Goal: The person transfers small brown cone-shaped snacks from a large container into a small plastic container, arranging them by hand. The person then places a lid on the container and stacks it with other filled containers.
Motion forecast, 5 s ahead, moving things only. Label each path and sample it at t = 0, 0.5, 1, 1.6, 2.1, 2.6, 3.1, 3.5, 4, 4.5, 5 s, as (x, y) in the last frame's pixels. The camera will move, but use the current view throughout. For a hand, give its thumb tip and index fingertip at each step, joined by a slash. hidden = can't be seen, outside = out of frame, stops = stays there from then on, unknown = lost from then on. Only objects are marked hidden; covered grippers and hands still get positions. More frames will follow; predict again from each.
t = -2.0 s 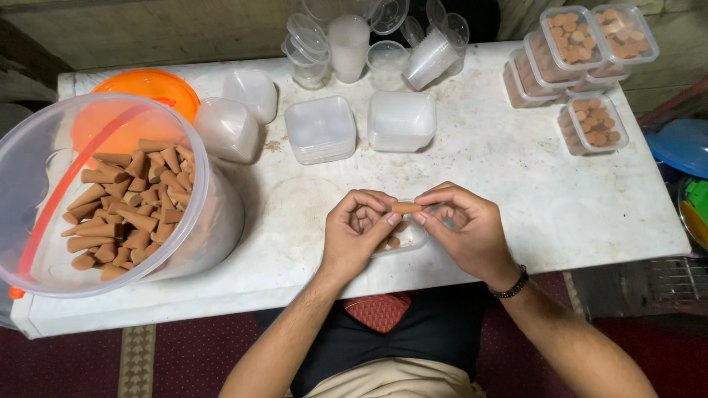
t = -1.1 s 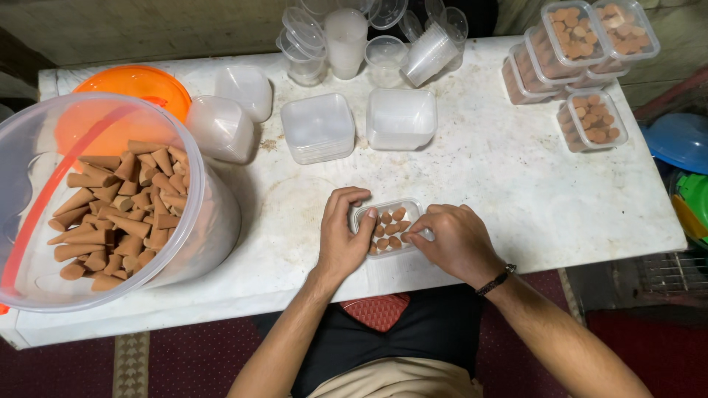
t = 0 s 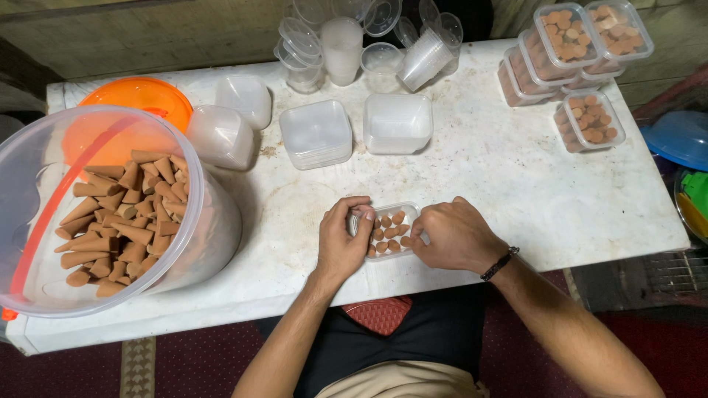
left hand: (370, 215)/(369, 199) (370, 214)/(369, 200) (371, 214)/(370, 199) (371, 214)/(370, 200) (371, 213)/(370, 199) (370, 214)/(369, 199) (294, 260)/(284, 224) outside (86, 219)/(90, 203) (112, 214)/(120, 203) (123, 285)/(126, 266)
right hand: (419, 239)/(419, 243) (418, 242)/(417, 246) (417, 239)/(417, 246) (414, 228)/(412, 224) (413, 228)/(412, 225) (415, 230)/(414, 222) (325, 211)/(311, 195) (106, 189)/(78, 173) (102, 168)/(61, 138) (104, 169)/(69, 139) (103, 172)/(68, 141)

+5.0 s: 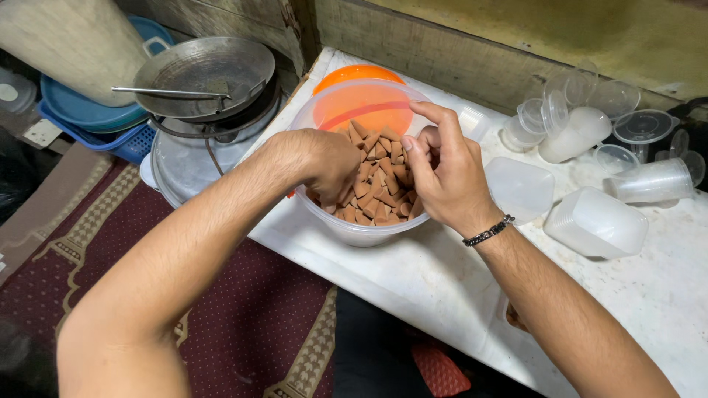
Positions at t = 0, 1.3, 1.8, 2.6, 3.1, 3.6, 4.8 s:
brown cone-shaped snack: hidden (593, 323) (588, 314) (617, 315) hidden hidden (571, 311)
left hand: (326, 214)/(334, 202) (575, 320)/(580, 309) (575, 317)/(577, 304) (554, 292)/(563, 274) (547, 293)/(556, 271) stops
right hand: (411, 137)/(412, 106) (607, 337)/(621, 322) (592, 327)/(600, 309) (621, 324)/(621, 304) (576, 318)/(572, 318) (568, 319)/(564, 323) (577, 312)/(580, 319)

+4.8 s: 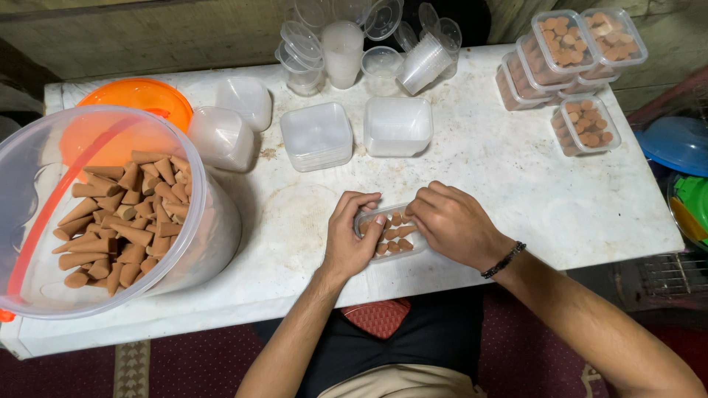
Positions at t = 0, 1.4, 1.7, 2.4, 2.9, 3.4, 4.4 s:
left hand: (382, 216)/(380, 194) (381, 216)/(379, 196) (381, 216)/(380, 196) (381, 215)/(379, 196) (254, 256)/(250, 228) (93, 234)/(80, 234) (151, 250)/(130, 257)
right hand: (411, 215)/(417, 219) (414, 231)/(419, 226) (411, 230)/(417, 230) (416, 231)/(416, 227) (265, 216)/(250, 205) (92, 165)/(46, 141) (119, 168)/(67, 138)

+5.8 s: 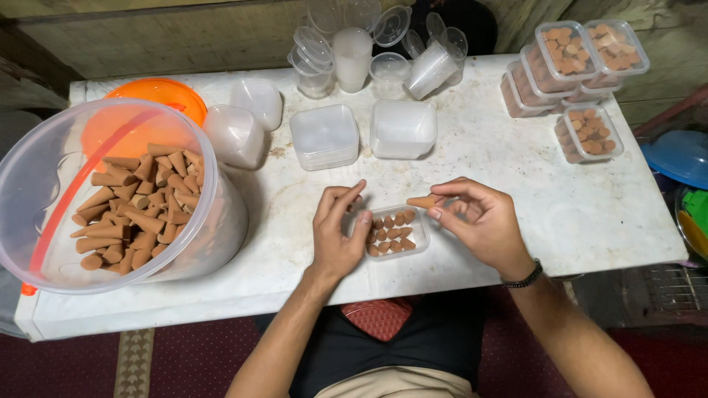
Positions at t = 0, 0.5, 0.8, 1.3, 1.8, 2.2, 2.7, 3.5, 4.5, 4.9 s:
brown cone-shaped snack: (423, 202) hidden hidden hidden hidden hidden hidden (413, 226) hidden hidden
left hand: (367, 209)/(364, 181) (379, 226)/(373, 189) (378, 227)/(375, 194) (405, 237)/(405, 228) (404, 232)/(402, 230) (405, 233)/(400, 232) (405, 232)/(400, 232) (405, 235)/(399, 233) (242, 227)/(247, 216) (107, 231)/(107, 220)
right hand: (431, 213)/(433, 192) (422, 233)/(424, 232) (423, 229)/(428, 232) (423, 233)/(428, 236) (418, 233)/(423, 237) (417, 231)/(420, 235) (416, 227)/(420, 234) (419, 226)/(427, 231) (300, 200)/(284, 190) (99, 166)/(76, 165)

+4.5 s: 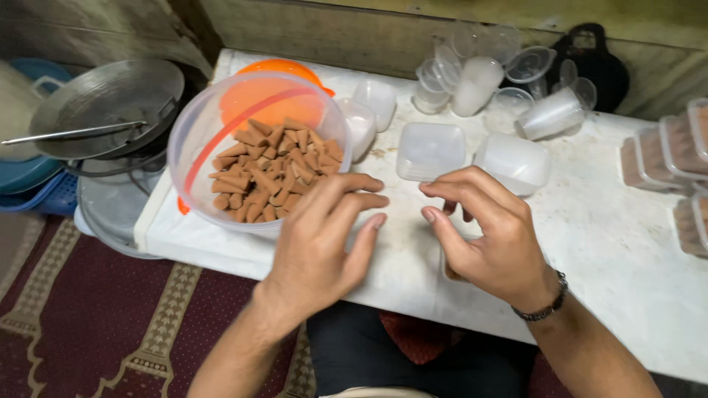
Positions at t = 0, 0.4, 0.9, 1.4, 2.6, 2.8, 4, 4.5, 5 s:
left hand: (377, 213)/(387, 205) (243, 181)/(245, 171) (300, 196)/(282, 194) (270, 210)/(264, 205) (282, 151)/(273, 141) (261, 133)/(259, 130) (298, 146)/(298, 142) (286, 139)/(297, 120) (488, 285)/(501, 246)
right hand: (429, 204)/(420, 190) (273, 126)/(255, 120) (283, 133)/(265, 120) (284, 134)/(267, 119) (295, 124)/(279, 110) (317, 106)/(294, 90) (308, 111)/(295, 92) (397, 148)/(403, 126) (505, 286)/(500, 283)

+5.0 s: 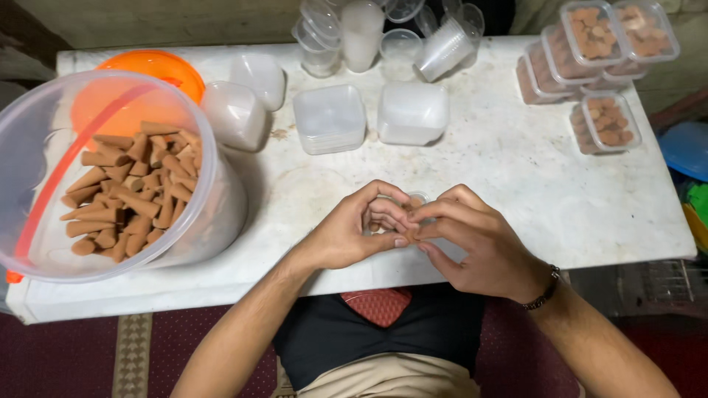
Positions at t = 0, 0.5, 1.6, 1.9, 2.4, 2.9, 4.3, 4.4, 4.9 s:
brown cone-shaped snack: hidden hidden hidden hidden hidden hidden hidden (151, 193) (389, 198)
left hand: (407, 244)/(412, 201) (399, 229)/(399, 215) (417, 248)/(410, 236) (419, 251)/(411, 235) (394, 239)/(390, 226) (271, 258)/(274, 234) (150, 220)/(144, 222) (144, 209)/(135, 208) (381, 207)/(384, 191)
right hand: (419, 242)/(412, 240) (440, 234)/(440, 234) (433, 237)/(439, 242) (442, 233)/(444, 237) (449, 230)/(447, 234) (346, 213)/(333, 223) (152, 139)/(119, 143) (180, 133)/(162, 124) (410, 204)/(397, 186)

